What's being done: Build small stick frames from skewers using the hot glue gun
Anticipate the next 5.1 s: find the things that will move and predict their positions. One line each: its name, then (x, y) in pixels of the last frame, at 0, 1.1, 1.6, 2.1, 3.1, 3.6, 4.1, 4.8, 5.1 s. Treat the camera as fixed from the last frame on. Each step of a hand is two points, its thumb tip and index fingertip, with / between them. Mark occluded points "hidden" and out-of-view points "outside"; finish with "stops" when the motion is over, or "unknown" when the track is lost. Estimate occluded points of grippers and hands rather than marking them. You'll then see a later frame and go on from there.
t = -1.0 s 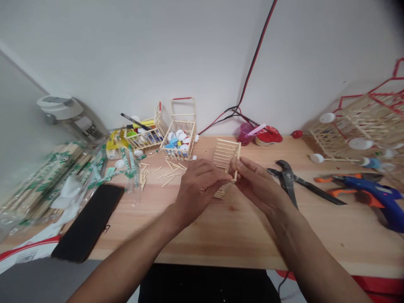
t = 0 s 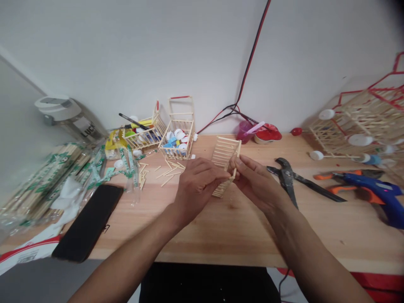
left hand: (228, 178)/(231, 177) (229, 178)/(231, 178) (229, 178)/(231, 178) (229, 178)/(231, 178) (231, 177)/(235, 174) (232, 177)/(236, 175) (233, 177)/(236, 175) (231, 177)/(238, 173) (230, 177)/(238, 171)

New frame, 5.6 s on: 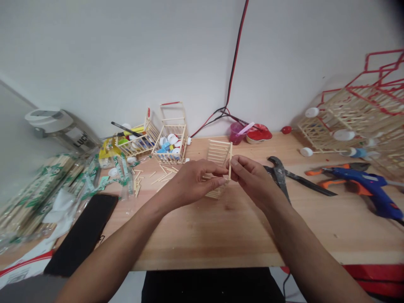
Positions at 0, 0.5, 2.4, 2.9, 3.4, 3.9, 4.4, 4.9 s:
blue hot glue gun: (370, 184) (370, 184) (370, 184) (397, 178) outside (314, 190) (296, 184) (293, 184)

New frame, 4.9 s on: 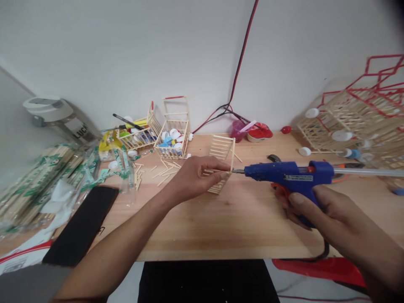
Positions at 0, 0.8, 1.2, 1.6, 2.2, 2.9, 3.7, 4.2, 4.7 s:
blue hot glue gun: (295, 178) (294, 180) (294, 180) (293, 180) (294, 180) (294, 181) (393, 178) hidden hidden
right hand: (285, 191)/(285, 203) (286, 193)/(290, 207) (285, 193)/(291, 209) (283, 196)/(284, 205) (284, 192)/(283, 205) (284, 196)/(280, 205) (396, 172)/(377, 191) unknown

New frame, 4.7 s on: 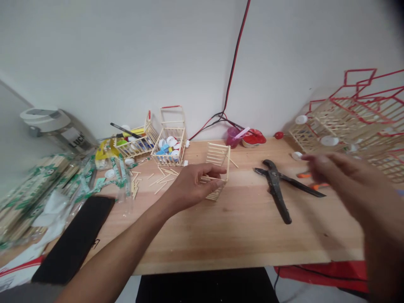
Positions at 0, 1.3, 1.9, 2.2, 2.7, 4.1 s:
left hand: (224, 183)/(226, 173) (221, 183)/(223, 184) stops
right hand: (316, 161)/(305, 160) (229, 168)/(233, 179) stops

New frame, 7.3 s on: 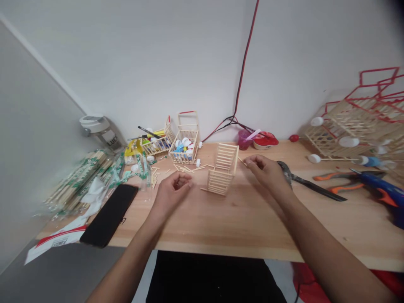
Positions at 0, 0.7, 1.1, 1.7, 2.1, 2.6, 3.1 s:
small slatted wooden stick frame: (223, 171) (223, 171) (224, 173) (226, 170) (235, 171) (231, 175) (229, 176)
left hand: (192, 184)/(191, 181) (204, 188)/(208, 187) (202, 186)/(207, 186) (204, 180)/(207, 184) (207, 174)/(210, 177) (203, 173)/(210, 173) (202, 185)/(209, 181)
right hand: (248, 162)/(246, 164) (233, 166)/(231, 167) (241, 171)/(243, 172) (246, 173)/(250, 174) (250, 181)/(257, 185) (243, 189)/(251, 194) (247, 192)/(252, 197)

